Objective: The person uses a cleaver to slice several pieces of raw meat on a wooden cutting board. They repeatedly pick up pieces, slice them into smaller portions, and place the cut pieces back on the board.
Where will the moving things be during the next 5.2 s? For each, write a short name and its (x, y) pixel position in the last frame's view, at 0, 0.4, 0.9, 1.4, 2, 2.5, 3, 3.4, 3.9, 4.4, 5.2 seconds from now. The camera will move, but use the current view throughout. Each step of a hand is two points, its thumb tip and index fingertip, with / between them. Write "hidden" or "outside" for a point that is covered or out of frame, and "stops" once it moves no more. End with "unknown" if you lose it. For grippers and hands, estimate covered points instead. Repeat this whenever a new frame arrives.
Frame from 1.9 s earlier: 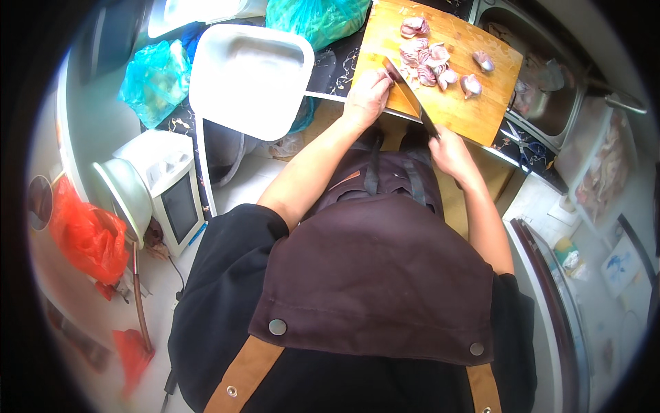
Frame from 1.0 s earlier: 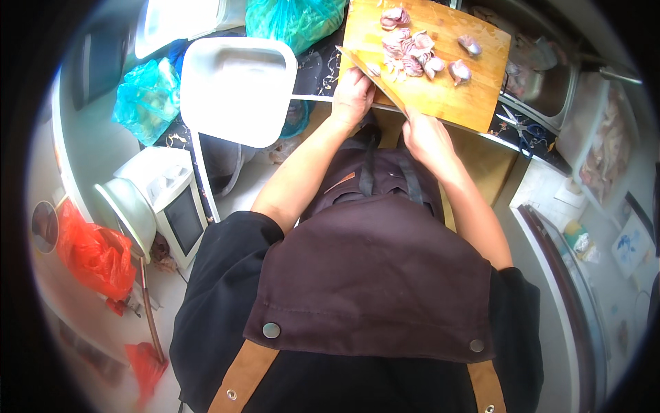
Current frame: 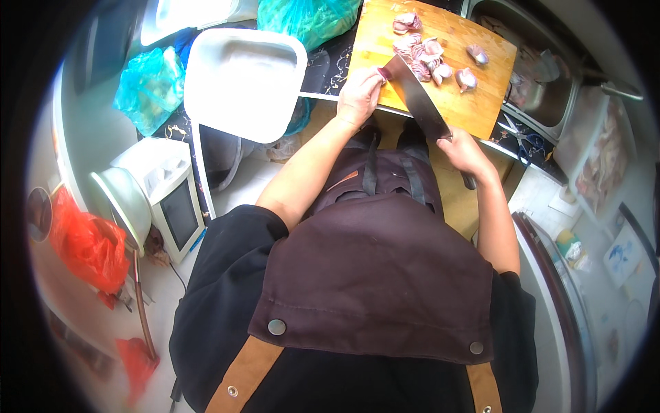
cleaver: (424, 106) (404, 103) (378, 82) (381, 78) (427, 111) (395, 101) (380, 86) (388, 93) (416, 102) (404, 104) (373, 83)
right hand: (440, 142)/(439, 142) (425, 144)/(426, 132) (406, 117)/(407, 113) (408, 113)/(408, 110) (446, 152)/(446, 148) (421, 141)/(421, 133) (412, 124)/(411, 116) (413, 131)/(416, 125) (434, 136)/(432, 126) (425, 142)/(426, 129) (407, 114)/(408, 113)

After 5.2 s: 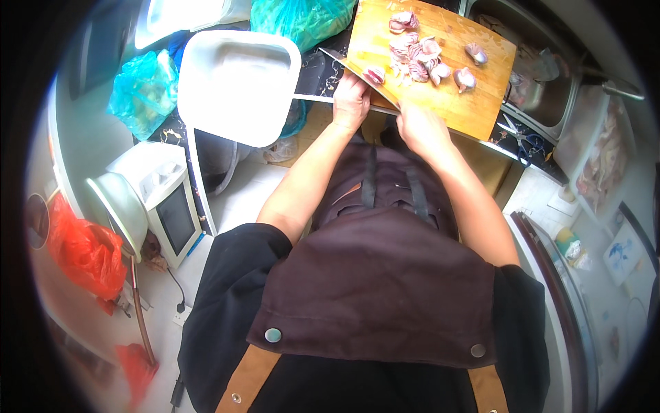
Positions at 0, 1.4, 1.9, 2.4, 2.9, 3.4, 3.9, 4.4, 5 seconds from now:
cleaver: (368, 85) (431, 112) (372, 102) (362, 89) (362, 87) (401, 111) (358, 88) (357, 87) (416, 119)
left hand: (366, 87)/(370, 75) (364, 85)/(366, 78) (365, 89)/(364, 78) (361, 90)/(364, 78) (358, 91)/(360, 82) stops
right hand: (403, 115)/(404, 114) (452, 149)/(449, 137) (406, 144)/(404, 129) (395, 129)/(396, 122) (395, 123)/(394, 114) (426, 149)/(424, 137) (397, 125)/(396, 119) (393, 118)/(392, 110) (442, 155)/(441, 147)

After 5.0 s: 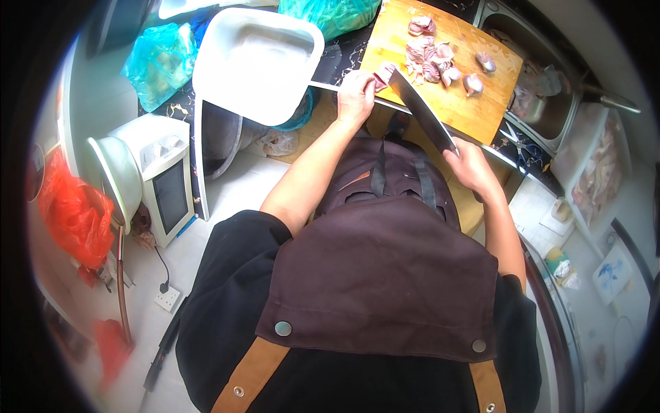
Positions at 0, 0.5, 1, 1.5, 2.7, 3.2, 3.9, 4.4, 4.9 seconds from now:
cleaver: (425, 117) (388, 97) (385, 96) (396, 98) (382, 95) (368, 82) (417, 110) (399, 97) (390, 85)
right hand: (447, 153)/(446, 146) (418, 136)/(419, 130) (412, 132)/(413, 127) (420, 133)/(418, 125) (410, 131)/(412, 130) (399, 118)/(401, 116) (439, 148)/(442, 150) (422, 131)/(426, 130) (414, 121)/(416, 123)

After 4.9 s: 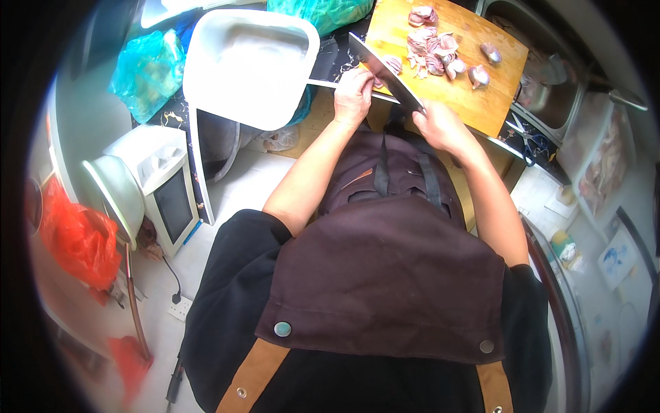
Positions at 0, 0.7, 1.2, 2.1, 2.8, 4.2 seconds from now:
cleaver: (392, 81) (405, 103) (461, 123) (481, 150) (435, 110) (406, 85)
piece of raw meat: (385, 72) (384, 71) (385, 61) (445, 14) stops
piece of raw meat: (455, 68) (455, 68) (455, 68) (459, 73) (393, 79) (388, 77)
left hand: (372, 80)/(373, 78) (370, 79)/(371, 75) (387, 61)/(378, 50) (452, 74)/(458, 63) (396, 67)/(398, 62) (382, 67)/(375, 59)
right hand: (418, 117)/(420, 119) (431, 137)/(430, 131) (471, 167)/(471, 170) (477, 188)/(476, 191) (449, 154)/(453, 157) (431, 117)/(433, 119)

